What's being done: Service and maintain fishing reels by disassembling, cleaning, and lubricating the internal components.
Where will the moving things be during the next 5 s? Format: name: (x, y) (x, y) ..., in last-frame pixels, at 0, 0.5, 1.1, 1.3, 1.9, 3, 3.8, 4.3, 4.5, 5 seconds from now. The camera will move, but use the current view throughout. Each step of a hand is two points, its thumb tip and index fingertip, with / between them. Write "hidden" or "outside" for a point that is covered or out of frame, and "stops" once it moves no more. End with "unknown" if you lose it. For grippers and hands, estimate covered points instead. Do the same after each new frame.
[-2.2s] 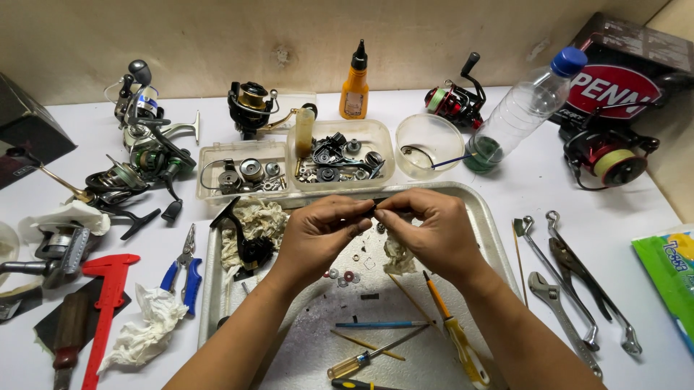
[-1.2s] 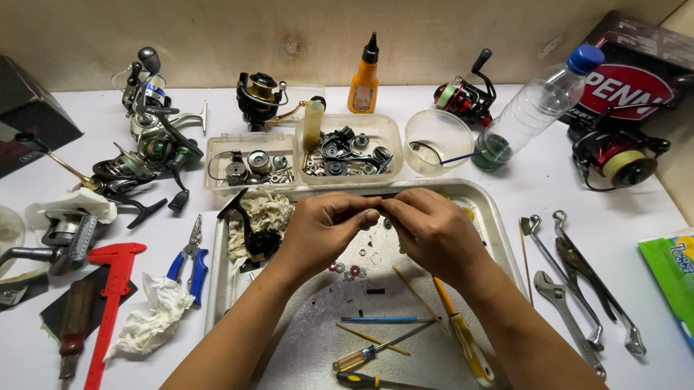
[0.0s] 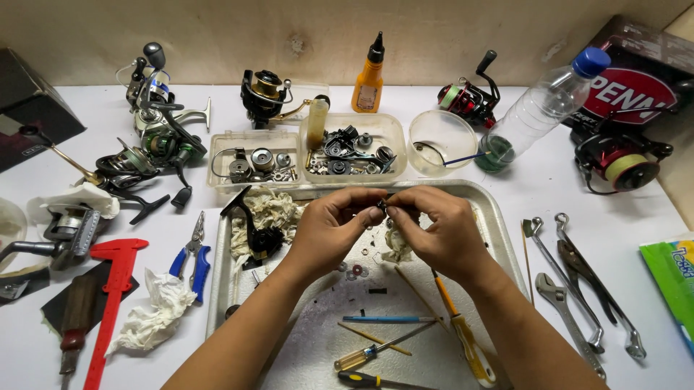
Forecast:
crumpled stained tissue: (397, 241) (398, 238) (397, 247) (401, 242) (395, 250) (385, 250) (392, 246) (396, 240) (395, 244) (395, 257)
left hand: (382, 210)/(384, 188) (377, 208)/(383, 198) (379, 212)/(382, 199) (379, 213)/(385, 204) (378, 219)/(380, 198) (382, 215)/(383, 199) (367, 202)/(371, 186) (369, 203)/(372, 189) (371, 204)/(374, 190) (375, 212)/(376, 194)

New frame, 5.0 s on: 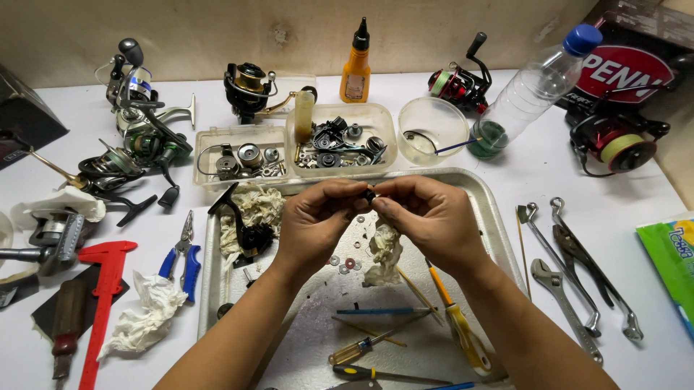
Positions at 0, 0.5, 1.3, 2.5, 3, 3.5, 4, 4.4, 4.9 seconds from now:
crumpled stained tissue: (383, 250) (385, 236) (382, 236) (383, 254) (386, 256) (391, 259) (386, 249) (385, 238) (380, 235)
left hand: (363, 205)/(362, 186) (359, 202)/(362, 187) (366, 213)/(373, 193) (368, 214)/(372, 195) (368, 218)/(375, 200) (367, 211)/(372, 193) (374, 210)/(374, 188) (355, 189)/(362, 184) (362, 198)/(370, 193)
right hand: (378, 204)/(374, 191) (374, 202)/(369, 201) (381, 190)/(376, 189) (375, 209)/(370, 209) (378, 212)/(373, 213) (378, 210)/(376, 216) (377, 199)/(370, 204) (376, 192)/(372, 185) (375, 196)/(374, 187)

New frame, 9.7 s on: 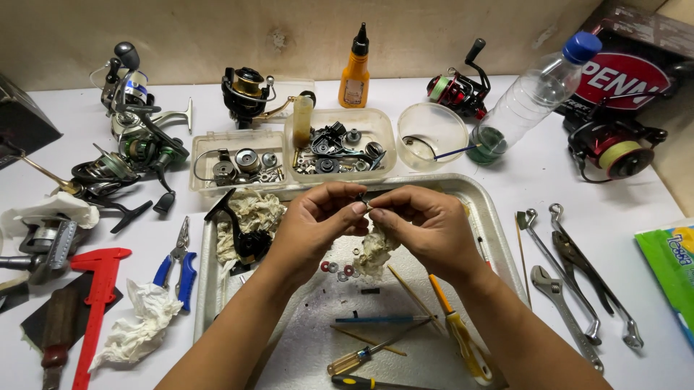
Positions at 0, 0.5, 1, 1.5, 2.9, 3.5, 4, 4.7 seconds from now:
small black reel part: (365, 202) (365, 203) (369, 205) (366, 202) (368, 208) (367, 208) (367, 208) (293, 160)
crumpled stained tissue: (374, 250) (377, 251) (379, 241) (377, 238) (374, 237) (371, 228) (372, 223) (330, 293)
left hand: (363, 205)/(362, 191) (362, 204)/(367, 193) (367, 211)/(366, 198) (368, 214)/(366, 190) (368, 220)/(365, 195) (368, 223)/(367, 202) (367, 222)/(366, 201) (293, 165)/(290, 143)
right hand: (376, 213)/(370, 204) (377, 207)/(371, 199) (377, 206)/(372, 198) (372, 208)/(368, 203) (372, 207)/(373, 211) (369, 206)/(369, 209) (369, 204)/(371, 210) (322, 267)/(316, 261)

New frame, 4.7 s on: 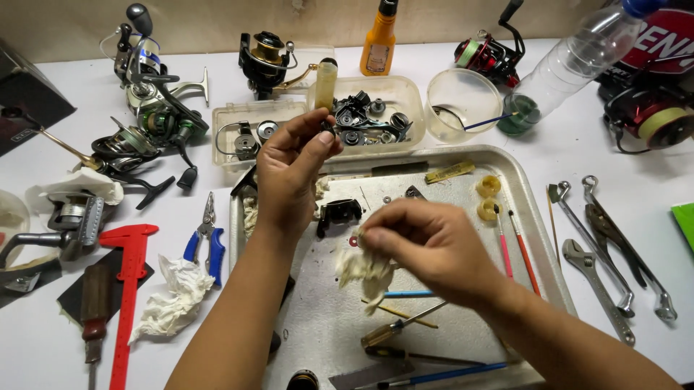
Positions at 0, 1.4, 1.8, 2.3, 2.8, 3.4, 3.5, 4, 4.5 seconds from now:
small black reel part: (329, 129) (407, 181) (414, 187) (412, 187) (411, 189) (485, 153) (481, 145) (458, 156) (450, 157)
crumpled stained tissue: (364, 268) (322, 318) stops
black reel housing: (339, 213) (339, 213) (339, 213) (339, 213) (339, 213) (339, 213) (345, 208) (388, 179) (394, 169)
left hand: (330, 135)/(325, 111) (407, 191)/(407, 152) (407, 187)/(408, 180) (367, 158)/(372, 148) (364, 156)/(368, 150) (365, 200)/(362, 173) (355, 221)/(355, 185) (393, 192)/(399, 164) (406, 179)/(399, 152)
right hand: (366, 240)/(359, 235) (419, 183)/(412, 168) (415, 191)/(413, 180) (422, 187)/(421, 181) (408, 201)/(406, 198) (494, 156)/(482, 145) (485, 153)/(478, 131) (461, 156)/(448, 138) (442, 173)/(444, 140)

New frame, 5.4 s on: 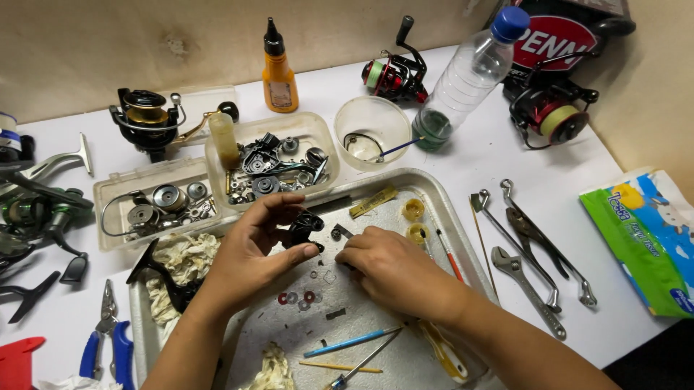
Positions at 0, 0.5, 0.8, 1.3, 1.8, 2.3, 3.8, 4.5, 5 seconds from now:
small black reel part: (352, 245) (349, 264) stops
black reel housing: (303, 230) (300, 234) (301, 232) (308, 234) (313, 237) (320, 243) (324, 248) stops
pink-handled brush: (427, 249) (427, 249) (438, 278) (487, 230) (451, 229) (497, 220) (422, 222) (426, 238) (426, 247)
left hand: (315, 249)/(303, 199) (316, 257)/(304, 208) (319, 255)/(308, 205) (318, 258)/(313, 208) (323, 266)/(317, 210) (325, 273)/(326, 225) (333, 277)/(333, 222) (337, 281)/(335, 234) (338, 281)/(336, 234)
right hand: (364, 273)/(342, 264) (446, 260)/(437, 253) (437, 270)/(425, 269) (460, 225)/(462, 218) (431, 227)/(430, 222) (467, 222)/(470, 208) (398, 232)/(395, 220) (396, 244)/(395, 233) (395, 250)/(391, 239)

